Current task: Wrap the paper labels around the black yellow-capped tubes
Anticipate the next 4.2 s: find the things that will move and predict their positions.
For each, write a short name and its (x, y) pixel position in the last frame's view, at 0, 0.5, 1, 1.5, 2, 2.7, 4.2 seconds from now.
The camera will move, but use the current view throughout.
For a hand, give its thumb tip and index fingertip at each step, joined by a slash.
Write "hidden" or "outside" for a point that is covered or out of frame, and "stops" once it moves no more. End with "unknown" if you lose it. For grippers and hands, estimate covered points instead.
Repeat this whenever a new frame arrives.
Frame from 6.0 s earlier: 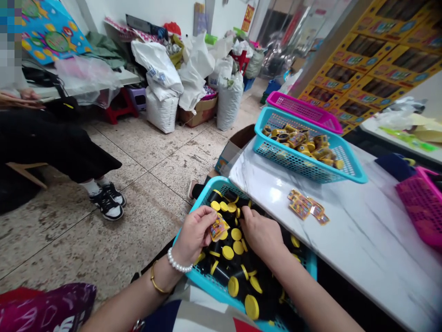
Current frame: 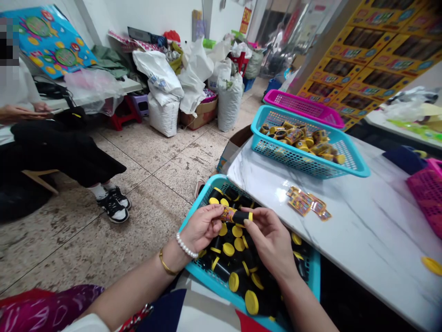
yellow printed label sleeve: (228, 215) (236, 217) (228, 221) (235, 228) (232, 230) (336, 132) hidden
black tube with yellow cap: (242, 218) (242, 218) (231, 221) (238, 230) (234, 233) (338, 132) hidden
left hand: (226, 208)/(224, 211) (230, 211)/(229, 205) (239, 226)/(237, 215) (236, 220)/(237, 224) (236, 215)/(234, 228) (243, 243)/(242, 242) (242, 222)/(242, 223)
right hand: (246, 219)/(251, 215) (247, 227)/(252, 215) (238, 230)/(238, 217) (245, 232)/(243, 228) (239, 233)/(238, 229) (339, 143)/(350, 130) (307, 200)/(303, 199)

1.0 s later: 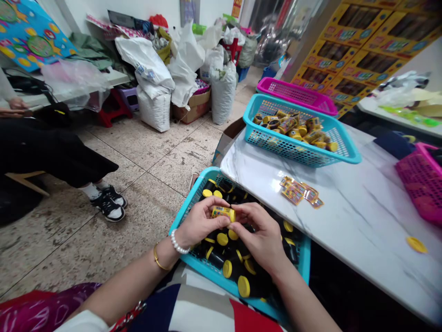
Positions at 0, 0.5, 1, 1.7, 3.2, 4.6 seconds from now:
yellow printed label sleeve: (222, 214) (229, 220) (226, 222) (330, 117) hidden hidden
black tube with yellow cap: (224, 214) (232, 222) (228, 225) (333, 117) hidden hidden
yellow printed label sleeve: hidden hidden hidden hidden (295, 184) (232, 216)
left hand: (233, 219)/(231, 208) (229, 212)/(231, 216) (230, 208)/(228, 220) (237, 234)/(237, 233) (236, 214)/(236, 215) (226, 210)/(226, 213)
right hand: (232, 222)/(231, 209) (238, 223)/(237, 220) (233, 225)/(232, 221) (333, 129)/(345, 114) (300, 189)/(296, 188) (238, 212)/(237, 223)

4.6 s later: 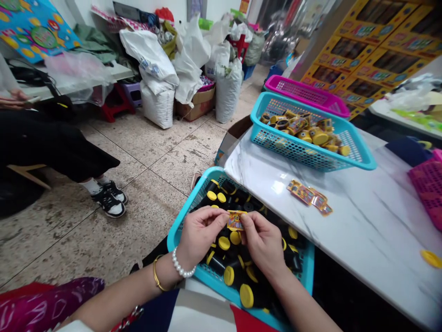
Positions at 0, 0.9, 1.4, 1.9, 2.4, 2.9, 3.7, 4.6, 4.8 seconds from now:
yellow printed label sleeve: (235, 220) (226, 215) (216, 205) (224, 206) (220, 207) (227, 209) (230, 203) (224, 208) (226, 210)
black tube with yellow cap: hidden hidden hidden (240, 208) (235, 209) (240, 209) (233, 204) (228, 209) (229, 211)
left hand: (229, 215)/(230, 217) (227, 212)/(224, 217) (215, 202)/(214, 204) (223, 203)/(218, 205) (220, 201)/(218, 205) (224, 205)/(223, 206) (235, 206)/(234, 195) (230, 206)/(233, 199) (229, 210)/(234, 205)
right hand: (243, 216)/(240, 228) (240, 224)/(236, 228) (221, 225)/(219, 213) (244, 205)/(239, 200) (239, 214)/(241, 204) (241, 211)/(243, 204) (243, 213)/(242, 202) (233, 214)/(234, 207) (231, 213)/(232, 211)

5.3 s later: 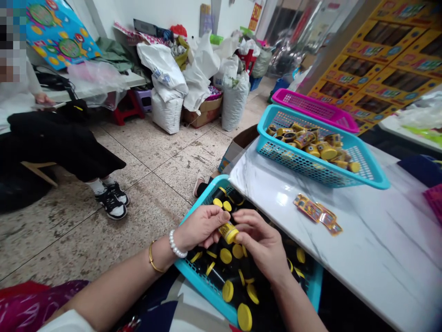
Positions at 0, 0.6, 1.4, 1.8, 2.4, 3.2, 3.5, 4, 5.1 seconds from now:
yellow printed label sleeve: (227, 230) (230, 230) (228, 230) (229, 219) (229, 217) (227, 223) (233, 220) (231, 228) (274, 209)
black tube with yellow cap: (229, 232) (231, 232) (228, 233) (230, 221) (230, 218) (229, 224) (234, 220) (232, 230) (277, 210)
left hand: (230, 211)/(226, 223) (234, 218)/(228, 231) (233, 213)/(225, 227) (232, 210)/(226, 217) (235, 216)/(235, 215) (235, 207)/(228, 217) (235, 214)/(231, 216) (233, 211)/(227, 224) (231, 228)/(232, 212)
right hand: (236, 234)/(235, 227) (236, 237)/(238, 231) (233, 236)/(231, 231) (231, 230)/(236, 218) (236, 221)/(235, 215) (231, 235)/(237, 213) (233, 227)/(236, 217) (238, 230)/(236, 221) (283, 219)/(281, 202)

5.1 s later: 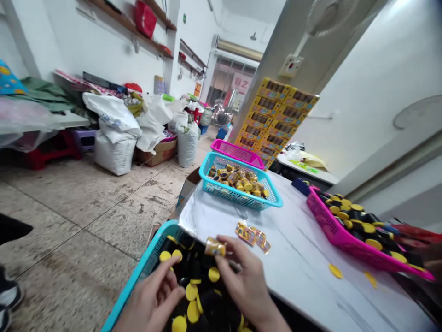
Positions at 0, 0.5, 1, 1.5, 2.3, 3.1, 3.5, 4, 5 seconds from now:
yellow printed label sleeve: hidden hidden hidden hidden (248, 258) (224, 282) (224, 283) (209, 287) (199, 275)
left hand: (180, 283)/(182, 261) (140, 269)/(144, 246) (152, 287)/(162, 263) (208, 283)/(214, 274) (240, 255)/(248, 254) (214, 269)/(210, 280) (209, 274)/(207, 280) (212, 282)/(205, 297) (201, 269)/(199, 277)
right hand: (222, 254)/(218, 239) (251, 225)/(251, 216) (210, 283)/(205, 274) (196, 313)/(192, 306) (265, 263)/(254, 259) (230, 275)/(229, 298) (230, 279)/(229, 300) (214, 290)/(213, 304) outside

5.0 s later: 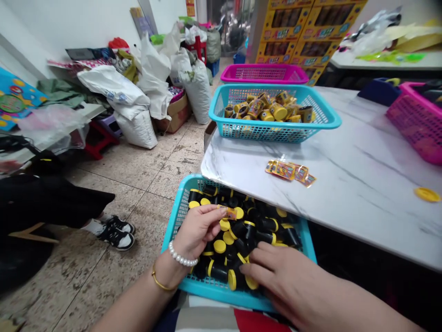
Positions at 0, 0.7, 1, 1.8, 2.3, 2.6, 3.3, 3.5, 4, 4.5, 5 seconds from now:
black tube with yellow cap: hidden (253, 214) (254, 215) (254, 216) (253, 215) (253, 217) (262, 216) (253, 217) (254, 219) (239, 221) (235, 221)
left hand: (229, 208)/(229, 214) (234, 207)/(232, 211) (232, 206)/(232, 212) (235, 207)/(235, 213) (235, 209)/(235, 214) (234, 209)/(233, 212) (233, 208)/(232, 215) (236, 209)/(236, 217) (231, 207)/(231, 206) (245, 228)/(240, 218) (240, 225)/(238, 213)
right hand: (270, 288)/(247, 282) (249, 219)/(250, 207) (248, 219)/(249, 208) (250, 222)/(253, 213) (250, 220)/(251, 209) (251, 223)/(253, 210) (257, 221)/(260, 209) (250, 223)/(251, 211) (248, 225)/(251, 211) (246, 231)/(246, 208) (248, 229)/(245, 215)

